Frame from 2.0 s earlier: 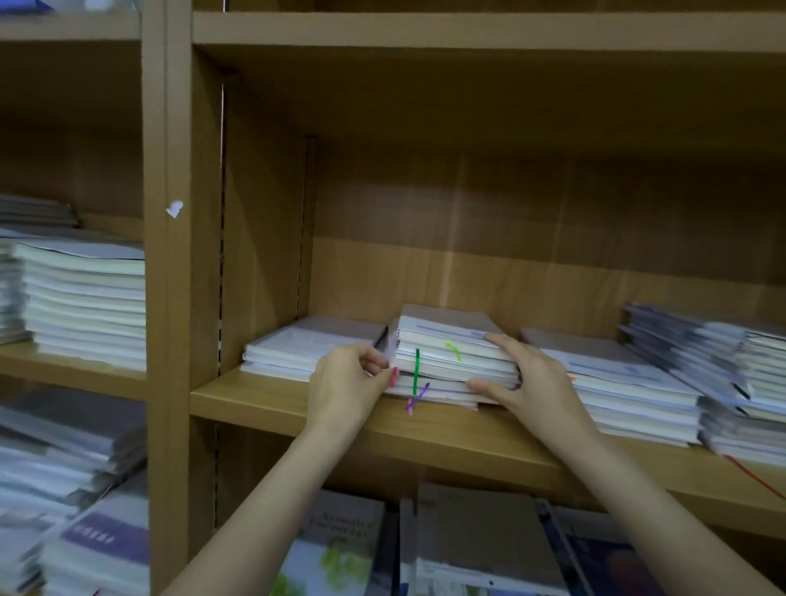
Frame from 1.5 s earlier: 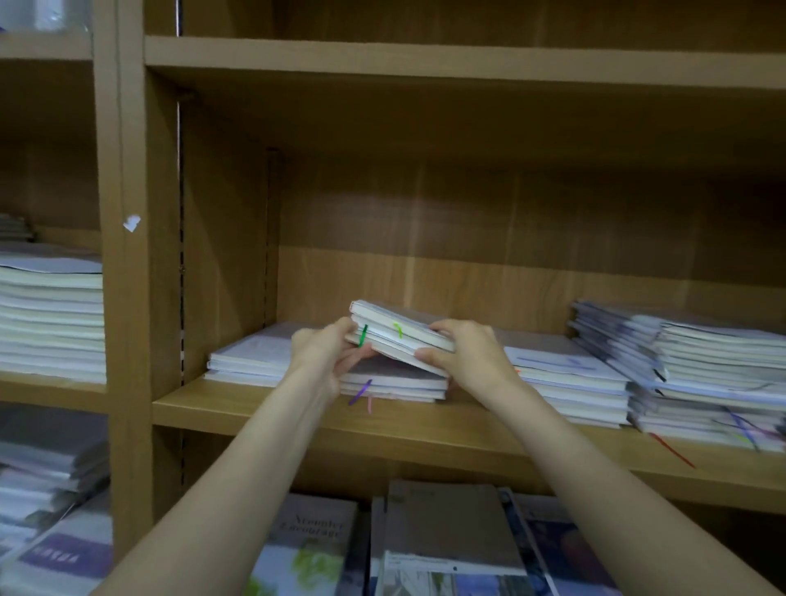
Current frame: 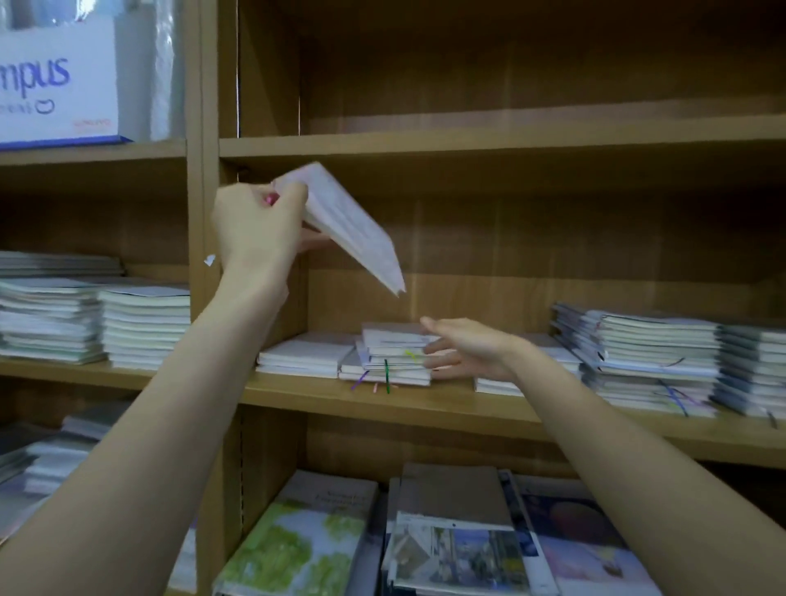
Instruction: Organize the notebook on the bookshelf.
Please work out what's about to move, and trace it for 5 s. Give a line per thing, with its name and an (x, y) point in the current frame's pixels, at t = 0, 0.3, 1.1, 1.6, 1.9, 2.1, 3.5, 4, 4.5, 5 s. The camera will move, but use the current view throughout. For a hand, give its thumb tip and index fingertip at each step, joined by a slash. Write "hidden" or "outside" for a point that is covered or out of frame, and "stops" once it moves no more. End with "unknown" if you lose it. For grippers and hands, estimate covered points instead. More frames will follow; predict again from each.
white notebook with pink ribbon: (344, 226) (495, 282) (783, 328) (759, 325) (752, 323) (748, 322) hidden hidden outside outside
white notebook with red ribbon: (399, 331) hidden hidden hidden hidden hidden (429, 341) (436, 340) (528, 320) (521, 350)
left hand: (298, 185)/(311, 200) (452, 260)/(467, 266) (724, 346)/(739, 314) (748, 353)/(763, 303) (756, 356)/(761, 319) (749, 364)/(752, 330) (358, 379)/(321, 338) (394, 369)/(367, 324) (430, 352)/(432, 331) (496, 360)/(490, 334)
right hand: (419, 320)/(418, 334) (554, 293)/(539, 303) outside outside outside outside (421, 357)/(416, 334) (426, 357)/(414, 328) (536, 331)/(512, 310) (539, 359)/(535, 347)

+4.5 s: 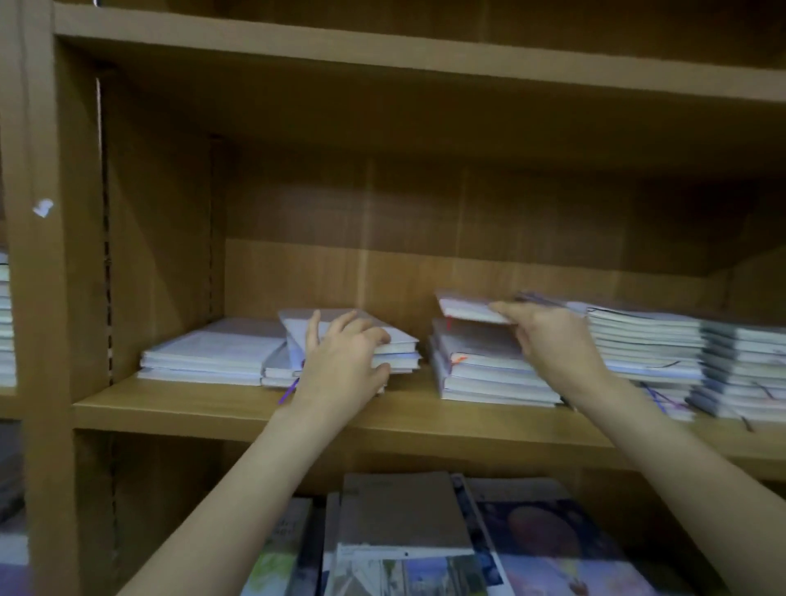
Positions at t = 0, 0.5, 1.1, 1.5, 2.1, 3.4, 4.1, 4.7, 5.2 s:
white notebook with red ribbon: (491, 308) (481, 341) (473, 300) (578, 300) stops
bunch of white notebooks with green ribbons: (350, 338) (350, 338) (350, 338) (350, 338) (350, 338) (345, 344) (336, 316) (348, 335) (348, 335)
left hand: (388, 350)/(390, 323) (470, 360)/(462, 327) (467, 296)/(470, 292) (578, 318)/(590, 283) (540, 332)/(542, 291) (267, 355)/(272, 349) (247, 381)/(262, 359) (153, 381)/(129, 338) (156, 384)/(111, 329)
right hand: (516, 324)/(487, 298) (518, 358)/(510, 342) (552, 323)/(521, 295) (658, 301)/(637, 284) (627, 292)/(618, 277) (351, 382)/(372, 327) (354, 323)/(378, 285) (238, 377)/(239, 325) (231, 343)/(252, 326)

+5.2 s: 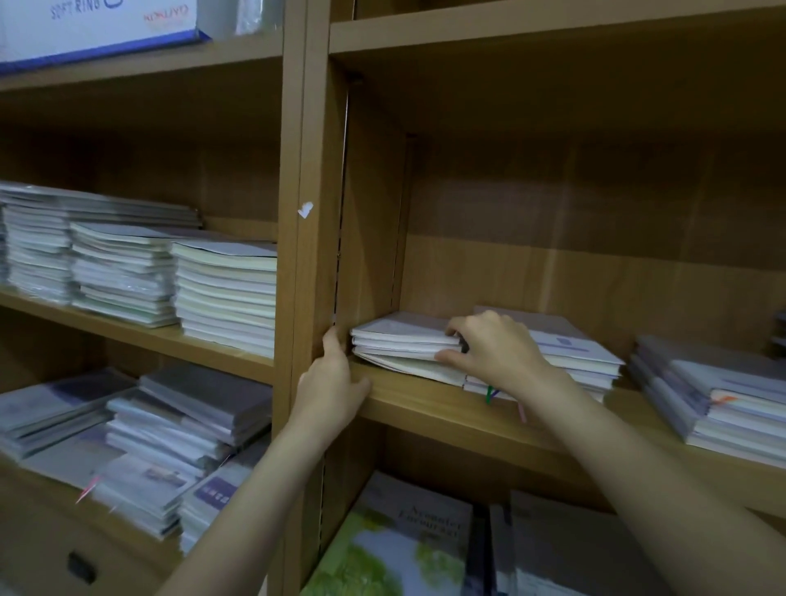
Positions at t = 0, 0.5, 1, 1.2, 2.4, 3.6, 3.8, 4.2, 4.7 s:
bunch of white notebooks with green ribbons: (555, 348) (555, 348) (534, 346) stops
street photo cover notebook: (583, 551) (583, 551) (583, 551) (583, 551) (583, 551) outside outside outside outside
left hand: (366, 372)/(332, 316) (358, 349)/(352, 315) (426, 368)/(420, 331) (446, 480)/(458, 450) outside outside outside outside outside
right hand: (430, 341)/(445, 325) (470, 378)/(477, 320) (550, 390)/(573, 339) (654, 421)/(659, 376) outside outside outside outside outside

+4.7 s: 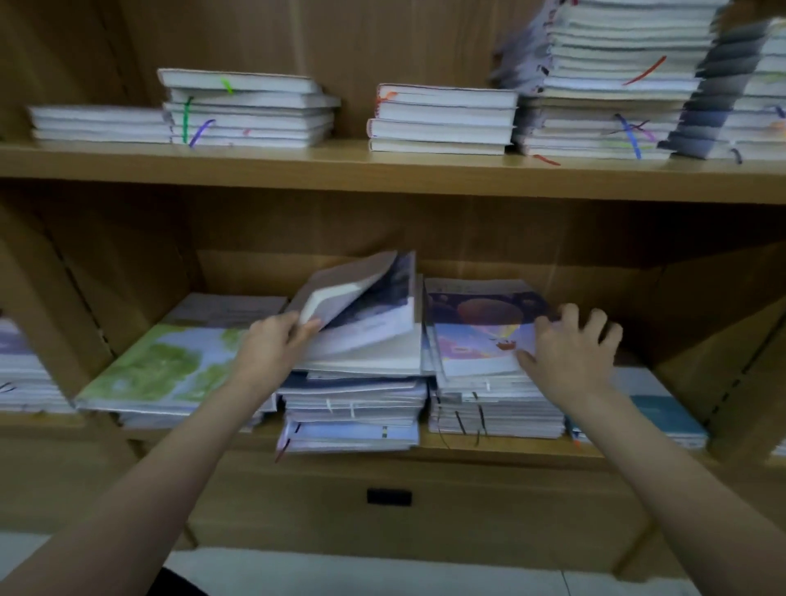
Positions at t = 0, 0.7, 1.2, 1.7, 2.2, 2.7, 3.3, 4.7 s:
purple hot-air balloon notebook: (485, 332) (505, 333) stops
green tree cover notebook: (184, 354) (184, 354) (183, 349) (191, 370) (252, 304) (355, 316) (305, 344) (305, 344)
street photo cover notebook: (338, 292) (289, 318) (251, 325) (96, 360) (96, 360) hidden hidden hidden
street photo cover notebook: hidden hidden hidden hidden (187, 383) (154, 354) (294, 290) (357, 307)
bunch of white notebooks with red logo on top: hidden hidden hidden hidden hidden hidden (105, 385) (139, 315)
left hand: (318, 313)/(293, 342) (191, 409)/(191, 364) (187, 380)/(176, 368) (126, 396)/(135, 388) (112, 414)/(113, 417) (64, 382)/(45, 369) (218, 326)/(205, 310) (130, 429)/(123, 415)
right hand: (522, 351)/(544, 331) (323, 357)/(328, 329) (321, 344)/(333, 345) (201, 376)/(216, 386) (281, 303)/(284, 291) (391, 327)/(405, 318) (348, 330)/(359, 284) (207, 322)/(222, 322)

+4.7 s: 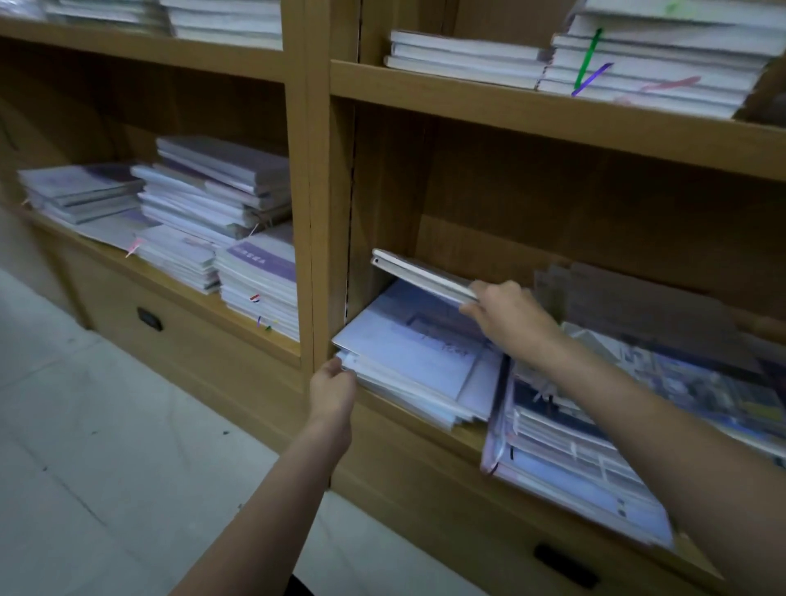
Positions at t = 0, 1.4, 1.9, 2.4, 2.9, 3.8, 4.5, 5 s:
bunch of white notebooks with red logo on top: (430, 280) (428, 280) (415, 294) (432, 334) stops
plain light blue notebook: hidden (413, 364) (405, 355) (439, 415) stops
left hand: (349, 379)/(339, 359) (356, 379)/(361, 370) (371, 337)/(374, 329) (389, 346)/(376, 323) (736, 517)/(777, 432) (724, 539)/(767, 509) outside outside
right hand: (460, 301)/(473, 306) (447, 284)/(465, 277) (440, 302)/(452, 282) (566, 370)/(555, 357) outside outside outside outside

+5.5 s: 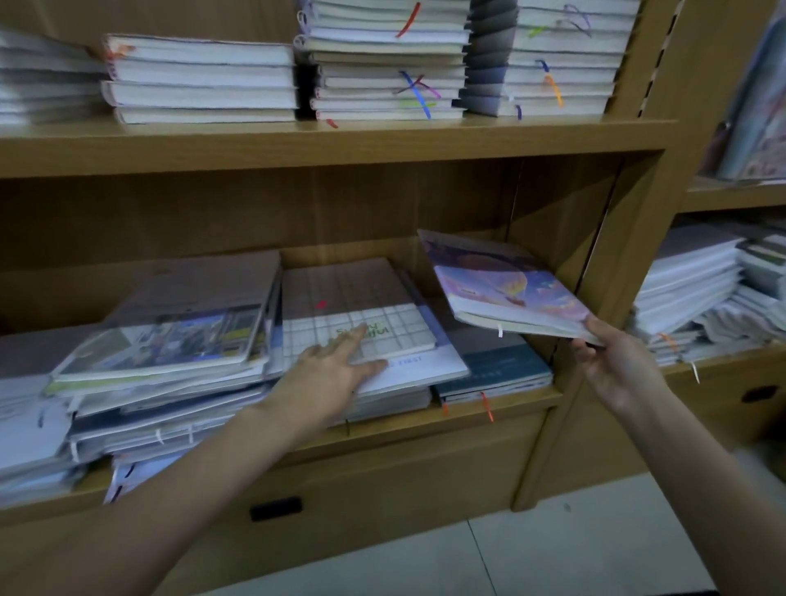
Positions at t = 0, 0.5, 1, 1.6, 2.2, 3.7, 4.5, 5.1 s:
purple hot-air balloon notebook: (506, 285) (514, 305) (426, 333) (369, 322) stops
bunch of white notebooks with red logo on top: (31, 399) (31, 399) (31, 399) (31, 399) (31, 399) (31, 399) (31, 399) (13, 409)
white grid-pattern notebook: (350, 312) (355, 330) (317, 352) (285, 362) hidden hidden hidden hidden
blue Ferris wheel notebook: (415, 359) (415, 386) (347, 416) (321, 434) (8, 507) (144, 372) (130, 329) (137, 327)
left hand: (363, 378)/(399, 346) (347, 401)/(387, 380) (253, 433)/(258, 389) (254, 450)/(248, 421) outside outside (25, 417)/(29, 381) outside
right hand: (579, 315)/(575, 318) (602, 327)/(600, 329) (523, 336)/(509, 340) (415, 378)/(390, 342) (172, 459)/(180, 384) (231, 317)/(293, 257) (131, 400)/(165, 320) (58, 464)/(36, 451)

